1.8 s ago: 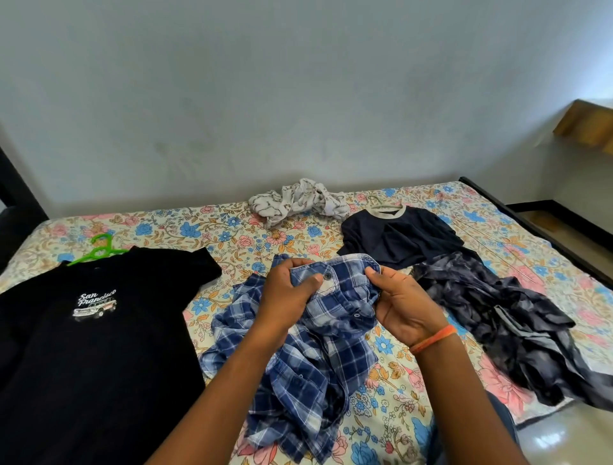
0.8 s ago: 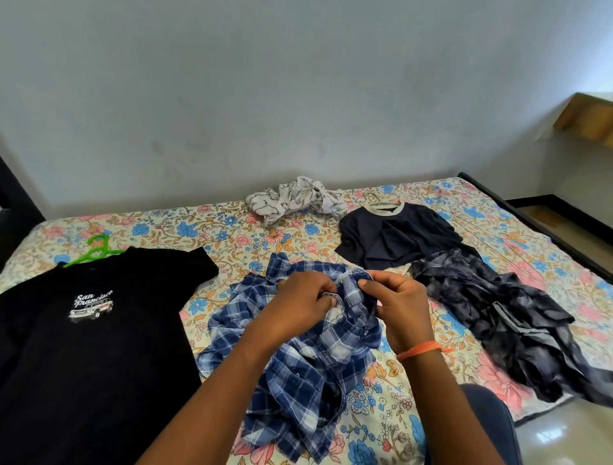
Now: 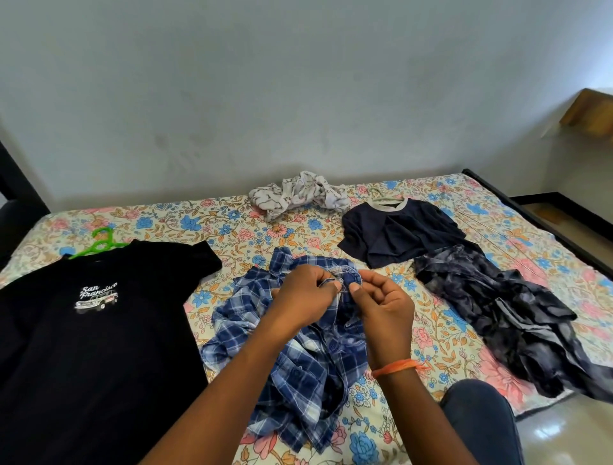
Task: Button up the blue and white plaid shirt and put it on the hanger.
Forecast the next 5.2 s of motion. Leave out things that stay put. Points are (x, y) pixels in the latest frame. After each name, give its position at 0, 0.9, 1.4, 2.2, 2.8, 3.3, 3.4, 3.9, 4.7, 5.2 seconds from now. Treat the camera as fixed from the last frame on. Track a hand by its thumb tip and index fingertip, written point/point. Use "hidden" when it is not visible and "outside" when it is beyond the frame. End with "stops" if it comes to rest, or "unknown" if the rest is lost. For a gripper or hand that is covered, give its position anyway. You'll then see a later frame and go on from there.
blue and white plaid shirt: (305, 350) (285, 348) (304, 363) (303, 359) (302, 354) (305, 348) (305, 349) (289, 339) (286, 328) (302, 342)
left hand: (338, 278)/(326, 296) (348, 279)/(342, 280) (339, 274)/(344, 283) (345, 282)/(347, 286) (348, 289)/(342, 294) (336, 282)/(340, 292) (335, 281)/(340, 292) (340, 282)/(342, 297) (342, 295)/(340, 302) (282, 287)/(284, 294)
right hand: (355, 285)/(359, 274) (355, 285)/(382, 278) (360, 285)/(372, 262) (347, 290)/(361, 278) (347, 292)/(362, 274) (342, 289)/(358, 269) (340, 290)/(358, 266) (352, 286)/(375, 277) (355, 290)/(386, 288) (349, 329)/(350, 324)

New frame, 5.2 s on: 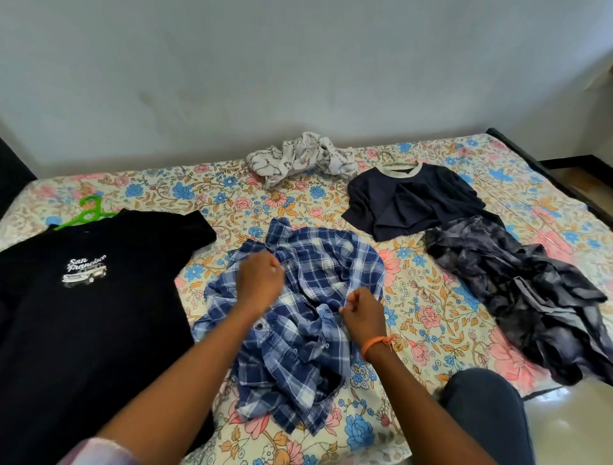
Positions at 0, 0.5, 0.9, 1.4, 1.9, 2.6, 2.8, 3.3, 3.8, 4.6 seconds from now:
blue and white plaid shirt: (297, 324) (298, 315) (298, 316) (289, 293) (255, 221) (258, 153) (274, 152) (285, 130) (304, 141) (282, 96)
thin wire hanger: hidden hidden hidden (274, 195) (260, 49) outside outside outside outside hidden
left hand: (276, 265)/(278, 273) (262, 255)/(249, 258) (281, 232)/(277, 246) (275, 194)/(263, 204) (240, 45)/(241, 42) outside outside outside (277, 89)/(266, 113) unknown
right hand: (349, 309)/(350, 305) (322, 314)/(327, 294) (324, 295)/(330, 295) (301, 224)/(326, 185) (309, 84)/(314, 81) outside outside outside outside unknown

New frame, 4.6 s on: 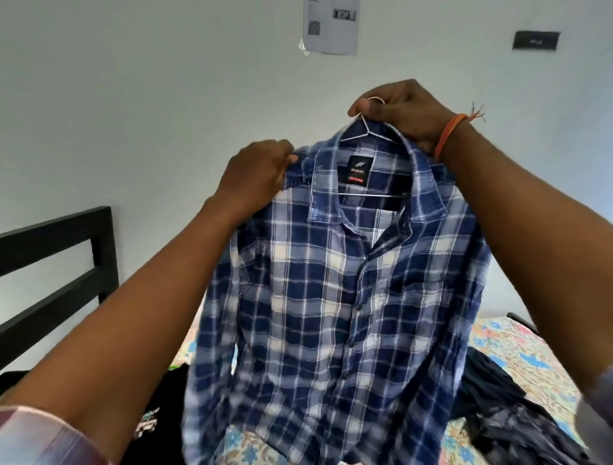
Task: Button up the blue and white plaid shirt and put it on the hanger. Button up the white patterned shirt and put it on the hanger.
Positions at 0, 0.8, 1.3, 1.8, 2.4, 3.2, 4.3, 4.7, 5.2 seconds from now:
blue and white plaid shirt: (345, 307) (326, 338) (292, 415) (281, 441) (263, 422) (248, 418) stops
thin wire hanger: (367, 134) (299, 219) (250, 325) (222, 368) stops
dark gray camouflage shirt: (527, 436) (527, 436) (527, 436) (527, 436) (527, 436) (527, 436) outside outside outside
left hand: (293, 154)/(285, 158) (290, 269)/(265, 281) (267, 375)/(243, 379) (218, 410)/(207, 397) (303, 437)/(306, 431) outside/(370, 449) outside outside/(415, 464) (344, 439)/(318, 416)
right hand: (360, 109)/(353, 118) (374, 204)/(388, 213) (338, 370)/(356, 370) (336, 445)/(368, 422) (343, 363)/(344, 366) outside/(516, 448) (483, 456)/(481, 464) outside (391, 432)/(398, 431)

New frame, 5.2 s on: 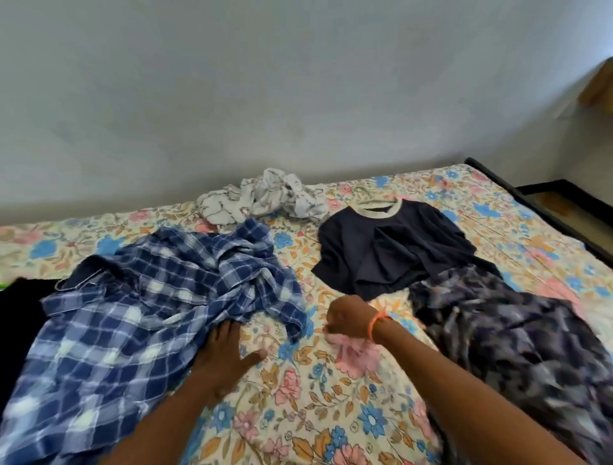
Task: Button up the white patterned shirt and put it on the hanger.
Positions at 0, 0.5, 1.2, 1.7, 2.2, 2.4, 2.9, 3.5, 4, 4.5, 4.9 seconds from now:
white patterned shirt: (263, 198) (256, 198) (266, 251) outside outside outside outside outside outside outside outside
left hand: (266, 346)/(235, 317) (261, 329)/(239, 316) (270, 385)/(240, 354) outside outside outside (260, 400)/(266, 412) (328, 430)/(292, 391) (183, 448)/(200, 409) (55, 330)/(83, 301) (237, 333)/(214, 323)
right hand: (326, 328)/(335, 322) (303, 226)/(297, 212) (299, 348)/(294, 309) outside (270, 440)/(274, 444) (299, 447)/(286, 419) (317, 418)/(350, 400) (314, 416)/(292, 416) (288, 444)/(323, 415) (329, 281)/(332, 292) (420, 114)/(410, 192)

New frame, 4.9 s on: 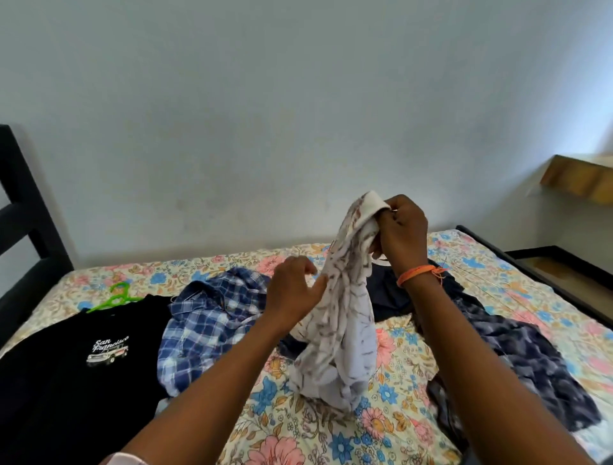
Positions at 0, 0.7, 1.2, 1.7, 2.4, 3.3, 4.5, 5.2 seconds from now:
white patterned shirt: (340, 312) (354, 191) (338, 354) (326, 382) (330, 393) (327, 385) (326, 383) (323, 381)
left hand: (325, 275)/(314, 274) (325, 20)/(331, 11) (328, 291)/(313, 283) (284, 406)/(261, 392) (269, 392)/(264, 400) outside (313, 441)/(311, 443) (275, 429)/(281, 442)
right hand: (381, 201)/(381, 218) outside (362, 270)/(369, 279) (381, 396)/(401, 382) (402, 410)/(409, 410) (353, 422)/(357, 429) (333, 435)/(356, 418) (352, 429)/(348, 422)

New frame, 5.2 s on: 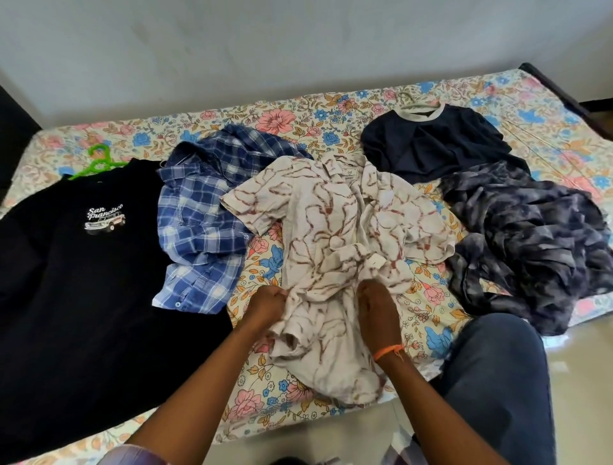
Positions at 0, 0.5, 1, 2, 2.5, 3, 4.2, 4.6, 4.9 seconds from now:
left hand: (286, 293)/(292, 303) (295, 308)/(302, 316) (338, 344)/(327, 290) (291, 265)/(293, 280) (295, 267)/(293, 292) (301, 292)/(279, 331) (306, 334)/(288, 336) (277, 332)/(282, 331) (305, 322)/(304, 319)
right hand: (363, 294)/(360, 288) (314, 294)/(319, 314) (327, 273)/(320, 280) (306, 278)/(302, 270) (327, 268)/(318, 289) (304, 268)/(301, 300) (305, 383)/(309, 384) (356, 339)/(362, 328) (381, 321)/(385, 333)

